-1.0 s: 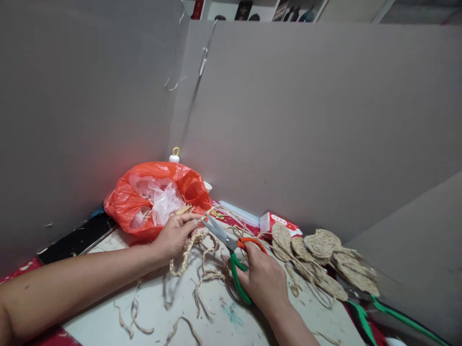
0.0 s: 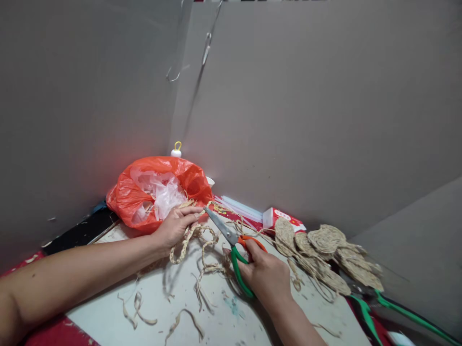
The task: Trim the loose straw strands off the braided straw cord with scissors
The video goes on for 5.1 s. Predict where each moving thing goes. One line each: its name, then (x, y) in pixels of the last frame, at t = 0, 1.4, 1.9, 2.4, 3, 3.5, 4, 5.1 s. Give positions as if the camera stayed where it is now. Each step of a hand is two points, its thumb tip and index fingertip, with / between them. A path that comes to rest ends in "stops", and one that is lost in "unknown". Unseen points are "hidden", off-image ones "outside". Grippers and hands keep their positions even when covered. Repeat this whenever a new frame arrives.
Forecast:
scissors with green and orange handles: (234, 240) (292, 236) (345, 240) (293, 233) (255, 240) (242, 239) (234, 243) (233, 245)
braided straw cord: (190, 234) (223, 262) (215, 226) (222, 267) (189, 260) (180, 253) (178, 258) (177, 260)
left hand: (205, 217)/(207, 212) (223, 256)/(219, 262) (204, 213)/(204, 213) (223, 243)/(228, 228) (215, 231)/(216, 232) (204, 216)/(206, 217) (206, 220)/(207, 223) (204, 218)/(207, 221)
right hand: (232, 250)/(243, 246) (257, 237)/(267, 241) (304, 228)/(317, 238) (261, 236)/(270, 239) (241, 242)/(250, 246) (241, 252)/(247, 245) (235, 252)/(244, 252) (232, 253)/(242, 253)

